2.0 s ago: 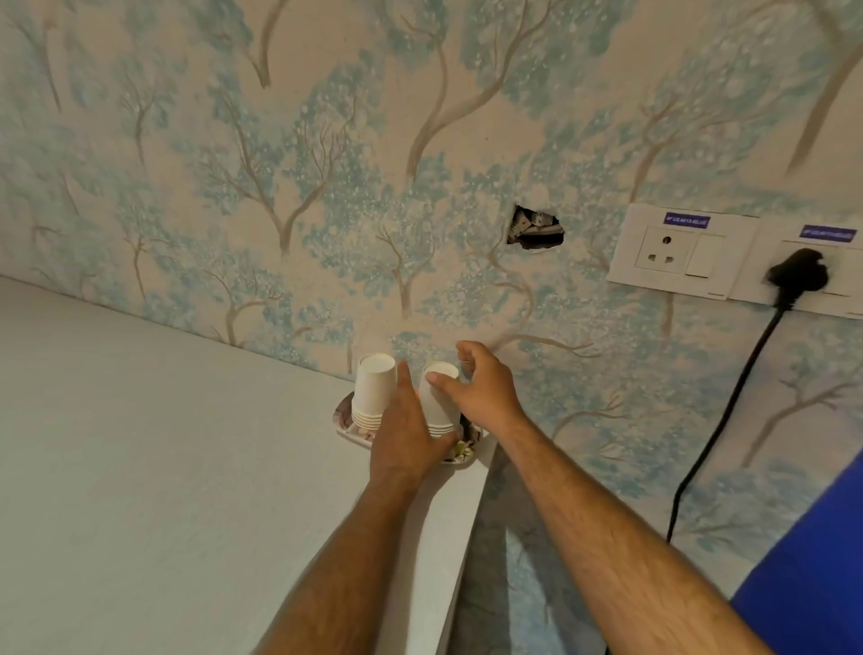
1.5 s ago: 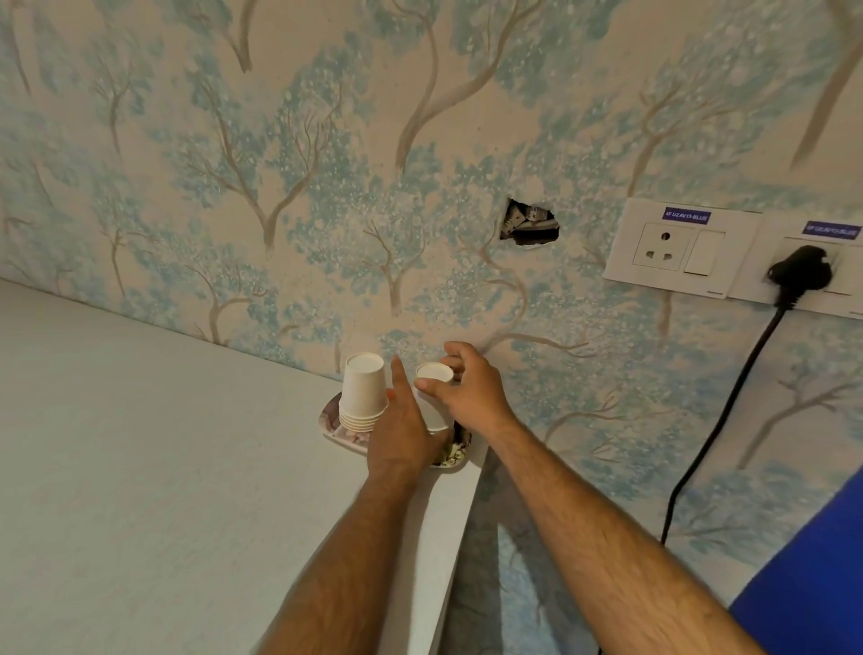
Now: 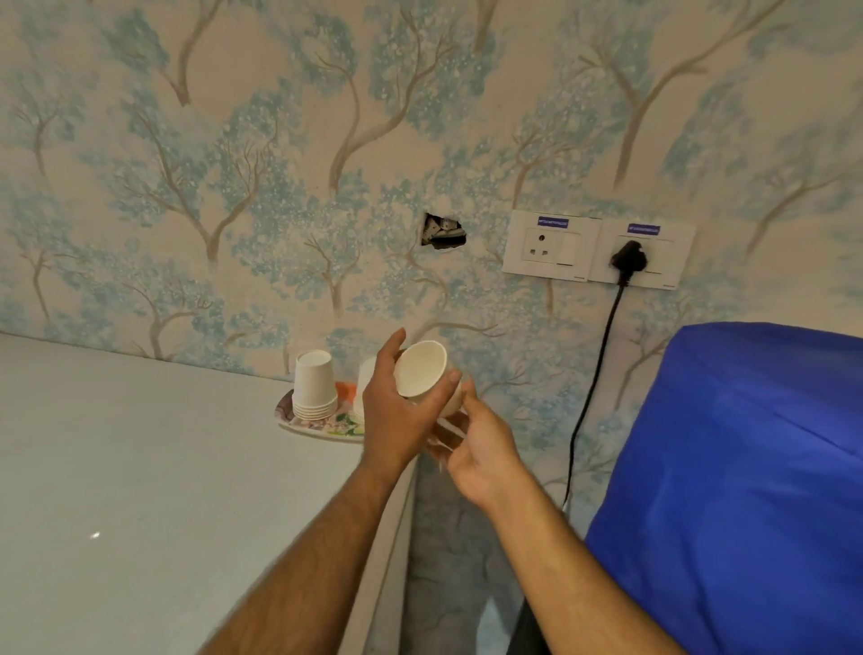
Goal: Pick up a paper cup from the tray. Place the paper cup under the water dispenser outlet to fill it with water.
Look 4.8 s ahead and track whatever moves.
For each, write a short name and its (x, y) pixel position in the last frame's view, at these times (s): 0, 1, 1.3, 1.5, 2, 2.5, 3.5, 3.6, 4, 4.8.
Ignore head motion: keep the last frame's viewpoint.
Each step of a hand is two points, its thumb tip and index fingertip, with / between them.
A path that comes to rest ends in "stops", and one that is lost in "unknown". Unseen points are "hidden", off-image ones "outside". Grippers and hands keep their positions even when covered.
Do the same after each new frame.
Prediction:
white paper cup: (426, 377) outside outside outside outside outside stops
left hand: (454, 375)/(403, 330) outside outside outside outside stops
right hand: (460, 384)/(439, 388) outside outside outside outside outside outside outside outside outside

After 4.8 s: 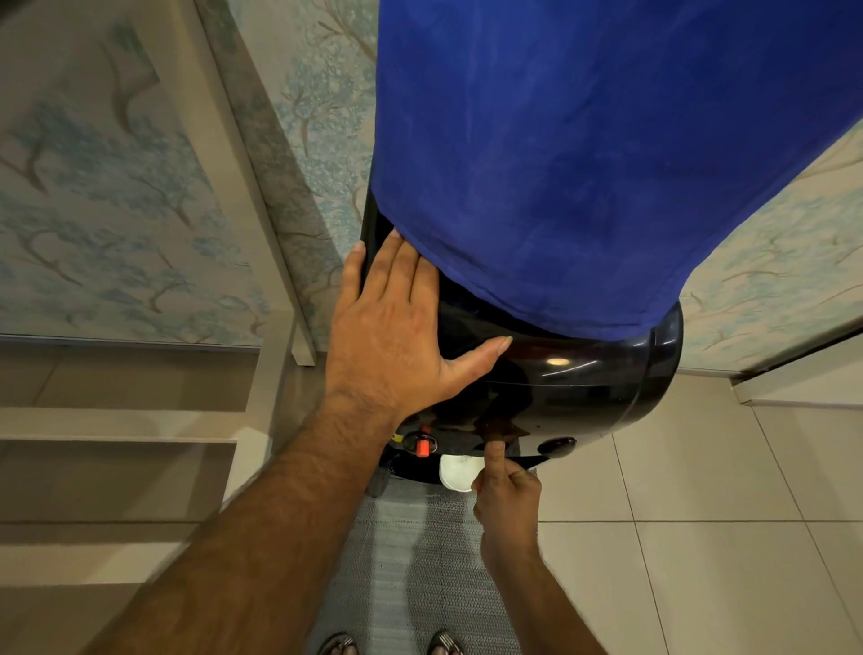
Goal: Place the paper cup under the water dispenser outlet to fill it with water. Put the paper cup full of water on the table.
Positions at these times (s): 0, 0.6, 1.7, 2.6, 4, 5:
white paper cup: (461, 471) (461, 471) (461, 471) (461, 471) (463, 477) (472, 526)
right hand: (492, 441)/(480, 485) (490, 441)/(480, 488) (490, 441)/(478, 488) (491, 441)/(479, 490) (430, 498)/(470, 463) (422, 568)/(475, 498)

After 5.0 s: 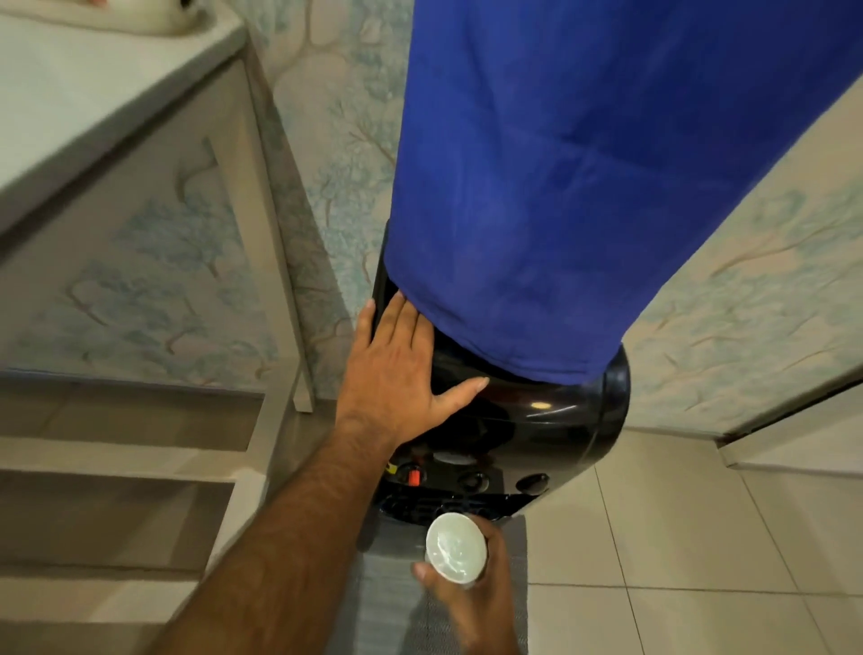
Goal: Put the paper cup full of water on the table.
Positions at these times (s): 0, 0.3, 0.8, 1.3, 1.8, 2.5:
white paper cup: (456, 551) (478, 522) (432, 324) (36, 2) outside outside
left hand: (481, 376)/(426, 299) (483, 382)/(428, 295) (359, 265)/(295, 155) outside unknown
right hand: (409, 584)/(459, 525) (415, 577)/(473, 492) (346, 347)/(426, 271) outside outside outside

